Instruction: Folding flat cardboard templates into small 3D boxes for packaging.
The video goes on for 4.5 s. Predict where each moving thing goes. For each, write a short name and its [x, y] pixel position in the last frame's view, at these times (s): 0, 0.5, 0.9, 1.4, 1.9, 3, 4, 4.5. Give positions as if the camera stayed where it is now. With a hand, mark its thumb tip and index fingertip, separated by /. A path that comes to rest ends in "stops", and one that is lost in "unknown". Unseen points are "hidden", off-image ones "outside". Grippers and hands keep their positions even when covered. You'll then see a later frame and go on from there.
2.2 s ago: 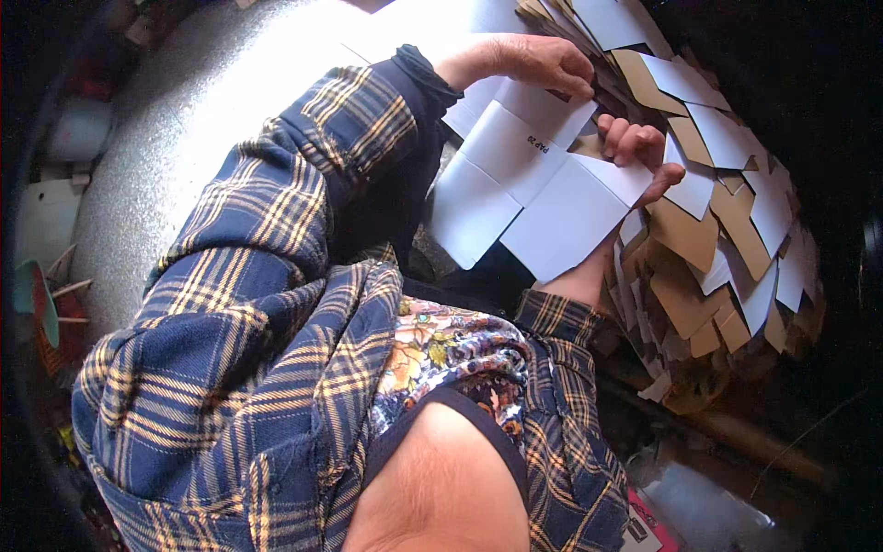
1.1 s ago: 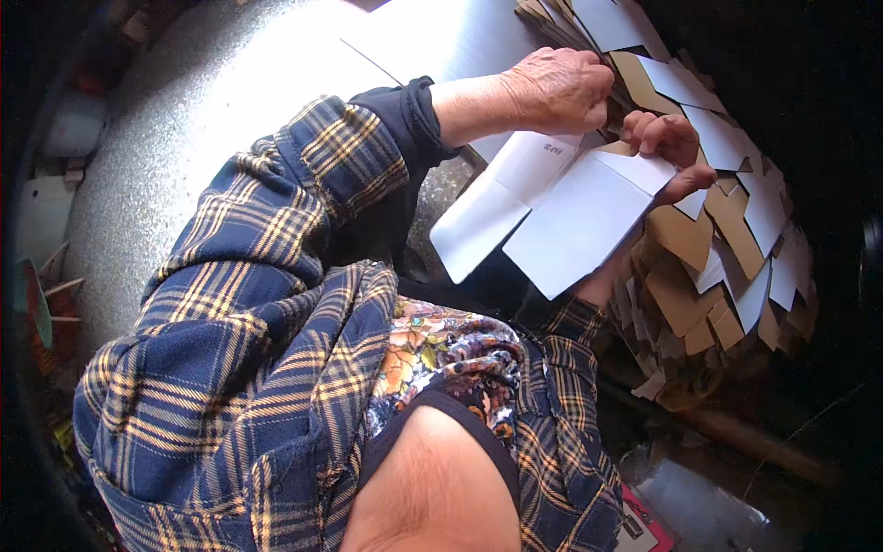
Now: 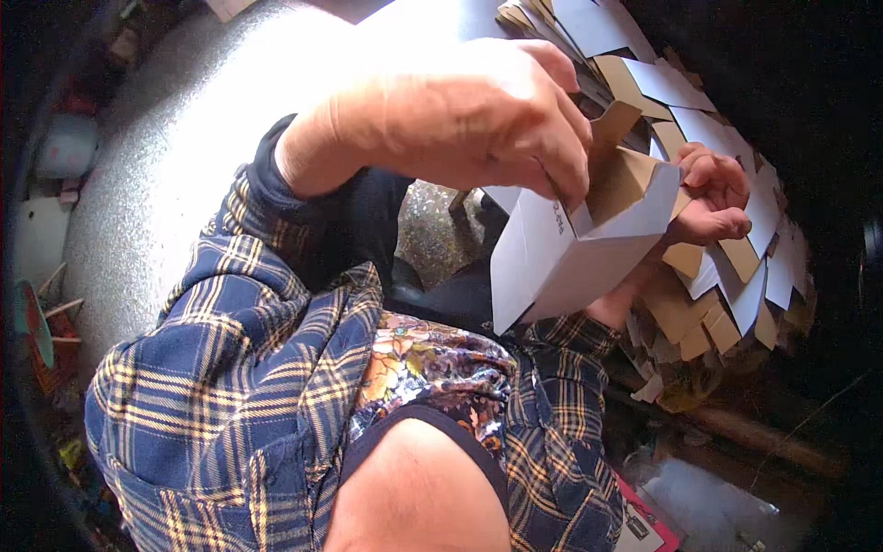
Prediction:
white cardboard box marked PAP 20: [579, 228] [557, 164] [582, 181] [589, 179] [572, 159] [557, 135] [532, 134] [534, 134]
left hand: [551, 198]/[562, 201] [542, 81]/[556, 90] [539, 119]/[579, 124] [571, 140]/[612, 129] [555, 87]/[562, 63] [567, 78]/[553, 68] [528, 78]/[523, 72] [542, 80]/[549, 49]
right hand: [750, 240]/[718, 149] [710, 208]/[684, 155] [686, 164]/[674, 130] [686, 171]/[671, 141] [692, 175]/[672, 155] [652, 123]/[640, 120] [582, 128]/[596, 127] [580, 121]/[606, 113]

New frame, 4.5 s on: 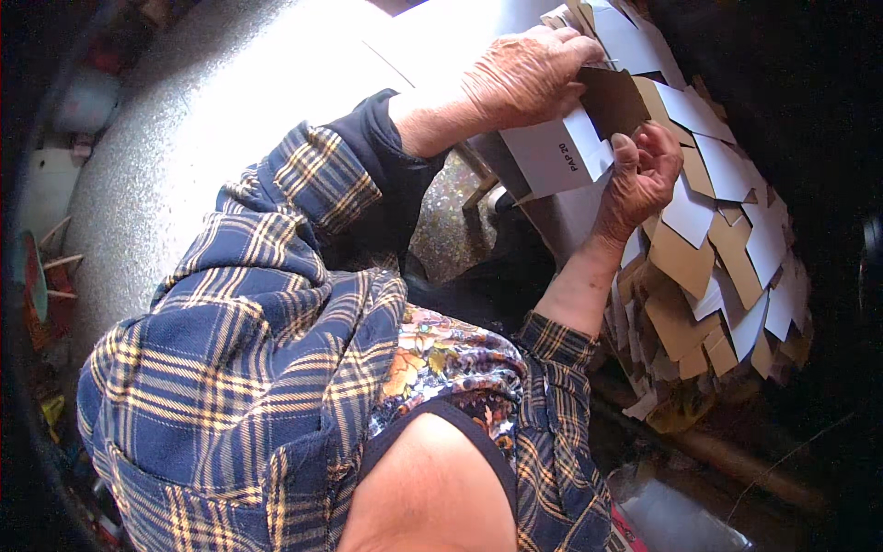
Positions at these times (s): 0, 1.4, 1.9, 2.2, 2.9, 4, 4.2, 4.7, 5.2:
white cardboard box marked PAP 20: [568, 138] [562, 132] [560, 136] [553, 135] [550, 131] [551, 129] [552, 132] [558, 119] [558, 111]
left hand: [583, 84]/[595, 53] [567, 98]/[572, 84] [588, 87]/[579, 80] [582, 87]/[576, 80] [562, 68]/[583, 47] [558, 68]/[582, 48] [561, 70]/[578, 49] [540, 130]/[509, 124] [562, 88]/[547, 94]
right hand: [618, 132]/[644, 127] [605, 127]/[606, 123] [615, 125]/[630, 106] [611, 119]/[612, 105] [592, 115]/[604, 110] [586, 109]/[587, 108] [582, 104]/[592, 98] [589, 104]/[605, 94] [580, 111]/[609, 85]

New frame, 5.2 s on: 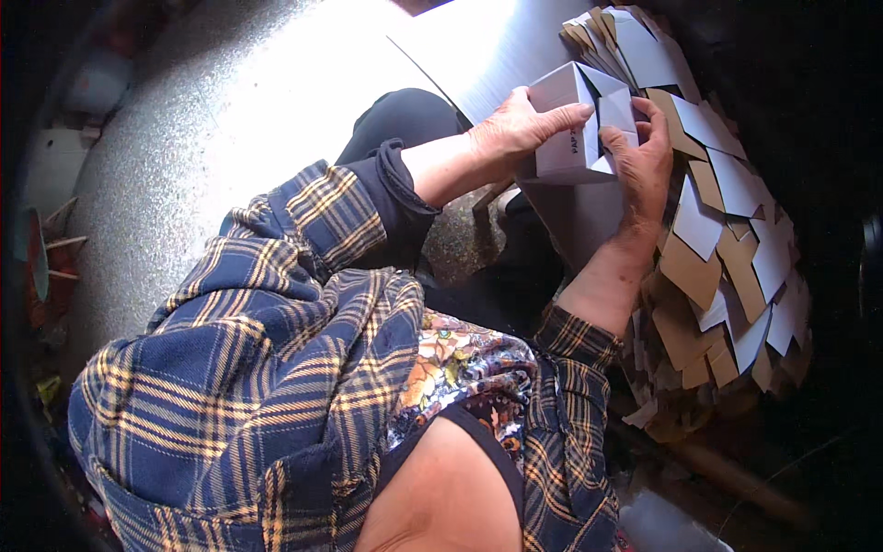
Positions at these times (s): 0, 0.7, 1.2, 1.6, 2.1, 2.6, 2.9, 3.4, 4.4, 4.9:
white cardboard box marked PAP 20: [582, 127] [575, 123] [589, 128] [604, 140] [615, 123] [609, 140] [583, 143] [601, 144] [586, 114] [588, 89]
left hand: [590, 105]/[572, 109] [586, 117]/[574, 119] [565, 83]/[570, 100] [604, 121]/[596, 105] [577, 151]/[631, 84] [577, 178]/[627, 152] [608, 122]/[650, 93] [647, 127]/[654, 103] [608, 157]/[613, 54] [581, 55]/[587, 38]
right hand: [604, 128]/[632, 103] [600, 127]/[627, 87] [612, 139]/[649, 109] [623, 151]/[686, 126] [684, 176]/[659, 123] [646, 181]/[660, 136] [602, 164]/[649, 129] [580, 173]/[653, 142] [552, 126]/[633, 130] [557, 131]/[600, 105]

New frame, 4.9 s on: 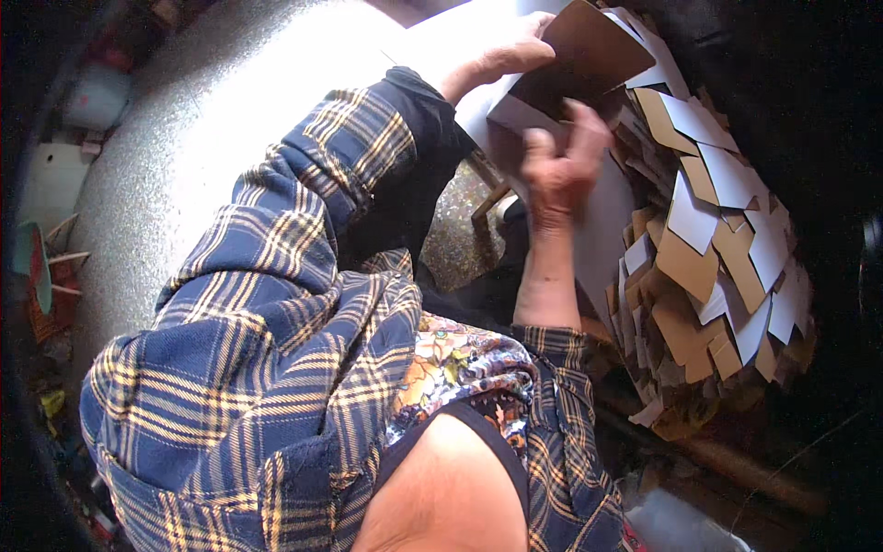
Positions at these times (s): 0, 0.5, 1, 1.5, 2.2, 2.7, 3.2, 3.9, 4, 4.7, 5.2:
white cardboard box marked PAP 20: [566, 86] [570, 103] [573, 101] [580, 109] [583, 116] [586, 115] [583, 113] [598, 114] [575, 112] [536, 36] [259, 181]
left hand: [555, 52]/[562, 35] [561, 74]/[592, 64] [543, 113]/[577, 43] [524, 135]/[571, 63] [530, 132]/[574, 69] [539, 131]/[579, 69] [540, 130]/[576, 65] [532, 127]/[574, 72] [516, 142]/[546, 102] [524, 60]/outside [233, 197]/[238, 191]
right hand: [535, 130]/[576, 100] [597, 113]/[631, 95] [592, 120]/[629, 102] [568, 154]/[624, 116] [565, 164]/[603, 126] [570, 157]/[583, 130] [548, 151]/[572, 129] [540, 156]/[599, 132] [533, 160]/[587, 133] [566, 162]/[624, 144] [631, 144]/[674, 142]

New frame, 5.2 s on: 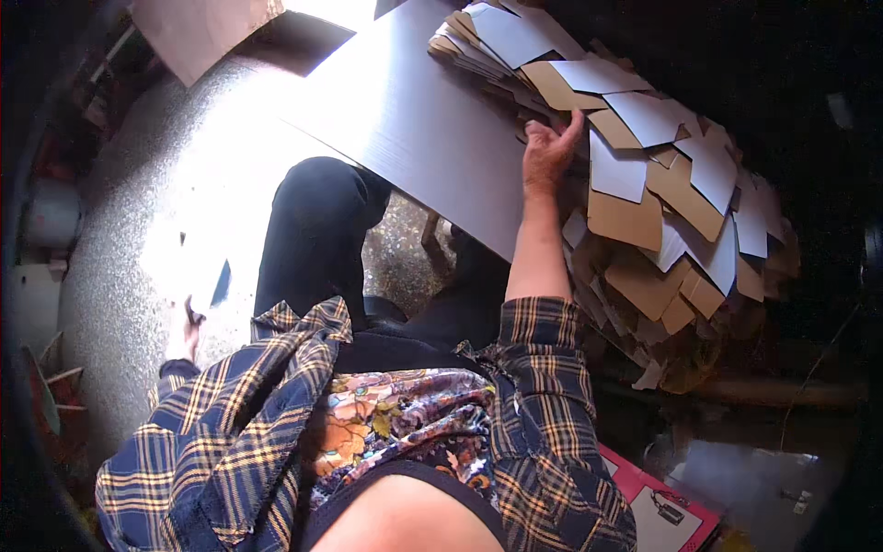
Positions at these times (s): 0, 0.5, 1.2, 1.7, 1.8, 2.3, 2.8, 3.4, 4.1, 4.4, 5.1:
white and brown cardboard box template: [584, 83] [591, 86] [569, 70] [546, 51] [544, 44] [498, 3] [526, 26] [543, 21] stops
pile of flat cardboard templates: [660, 193] [660, 193] [660, 193] [660, 193] [660, 193] [660, 193] [693, 179] [682, 193] [691, 180] [709, 187] [687, 178]
left hand: [186, 291]/[188, 284] [240, 344]/[241, 338] [491, 64]/[479, 56] [513, 58]/[500, 65] [499, 43]/[493, 55] [431, 0]/[433, 7] [447, 18]/[450, 28] [518, 237]/[572, 219] [620, 148]/[646, 142] [591, 122]/[628, 138] [578, 134]/[624, 149]
right hand: [530, 125]/[573, 107] [575, 108]/[580, 103] [551, 126]/[563, 118] [543, 114]/[588, 97] [535, 105]/[582, 91] [518, 227]/[519, 203] [637, 165]/[637, 148] [616, 272]/[628, 238] [639, 231]/[648, 205] [660, 264]/[717, 234] [701, 151]/[730, 147]

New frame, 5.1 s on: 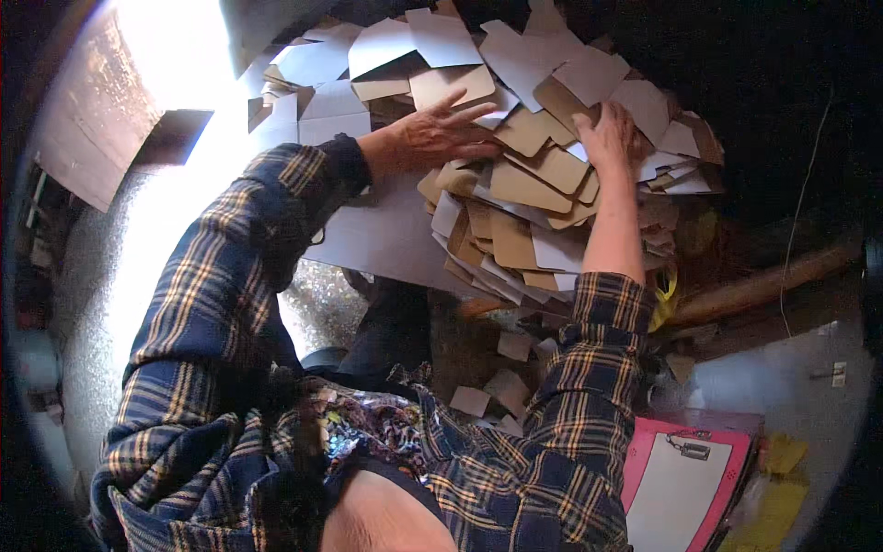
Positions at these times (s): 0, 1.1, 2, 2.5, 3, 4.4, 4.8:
white and brown cardboard box template: [315, 121] [315, 121] [286, 141] [283, 118] [288, 152] [180, 207] [270, 159]
pile of flat cardboard templates: [555, 155] [544, 177] [488, 159] stops
left hand: [453, 151]/[497, 149] [341, 125]/[352, 86] [281, 104]/[281, 90] [314, 80]/[315, 76] [308, 102]/[309, 99] [306, 106]/[387, 70] [242, 107]/[352, 49]
right hand: [580, 116]/[610, 99] [534, 237]/[546, 206] [355, 160]/[364, 143] [385, 164]/[366, 154] [395, 157]/[380, 149] [419, 210]/[416, 204] [403, 179]/[399, 181]

